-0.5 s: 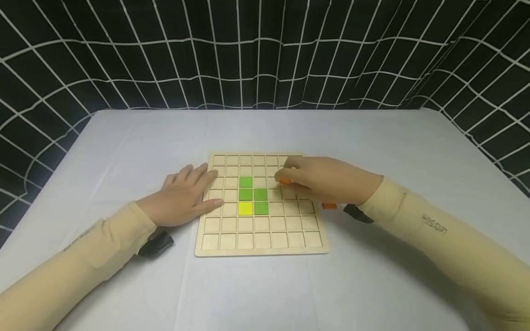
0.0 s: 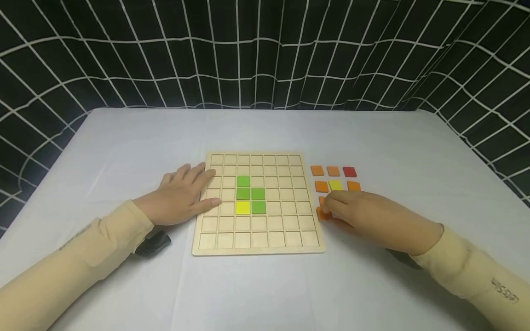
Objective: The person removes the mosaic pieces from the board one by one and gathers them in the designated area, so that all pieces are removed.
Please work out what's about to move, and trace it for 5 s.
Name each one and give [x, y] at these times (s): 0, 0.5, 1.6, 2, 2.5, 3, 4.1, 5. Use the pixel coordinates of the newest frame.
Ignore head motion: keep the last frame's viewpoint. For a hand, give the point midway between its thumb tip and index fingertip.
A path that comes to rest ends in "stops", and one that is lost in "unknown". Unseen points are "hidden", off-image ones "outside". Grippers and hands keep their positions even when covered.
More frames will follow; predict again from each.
orange square tile: [324, 214] [331, 219] stops
green square tile: [258, 194] [258, 194] [258, 194] [256, 194] [257, 195] [258, 194] [343, 204] hidden
right hand: [334, 219] [340, 227] [271, 194] [263, 194] [262, 200] [263, 201] [354, 212] [309, 198]

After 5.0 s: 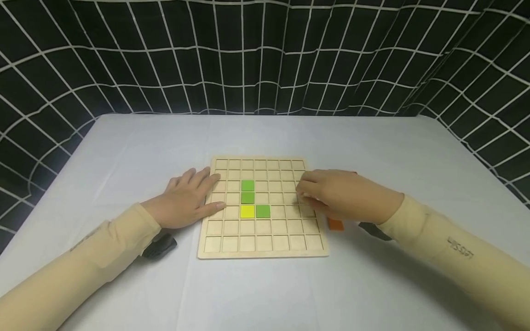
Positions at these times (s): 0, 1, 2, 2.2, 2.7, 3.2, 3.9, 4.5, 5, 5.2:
green square tile: [248, 186] [246, 186] [280, 181] [320, 189] [363, 207] stops
right hand: [312, 201] [249, 188] [287, 188] [329, 199] [374, 215] [366, 207] [269, 215] [270, 220] stops

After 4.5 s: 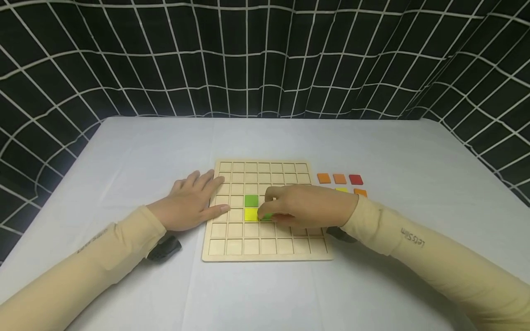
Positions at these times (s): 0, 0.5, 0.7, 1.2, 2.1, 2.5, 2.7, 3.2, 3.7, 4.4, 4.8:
green square tile: [267, 215] [268, 216] [267, 216] [298, 218] [345, 249] stops
green square tile: [251, 200] [251, 200] [251, 200] [251, 200] [251, 200] [251, 200] [251, 200] [251, 202] [251, 201] [351, 222] [356, 227]
right hand: [273, 222] [273, 223] [274, 223] [306, 225] [345, 245] [286, 207] [267, 203] [256, 205] [258, 204] [361, 230] [367, 234]

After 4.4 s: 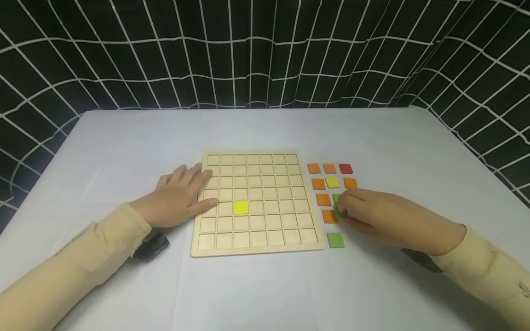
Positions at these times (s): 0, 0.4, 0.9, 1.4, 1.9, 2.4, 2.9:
yellow square tile: [241, 208] [241, 208] [241, 208] [241, 208] [240, 210] [242, 209] [318, 215]
right hand: [350, 221] [357, 224] [318, 215] [260, 211] [246, 213] [249, 214] [326, 222]

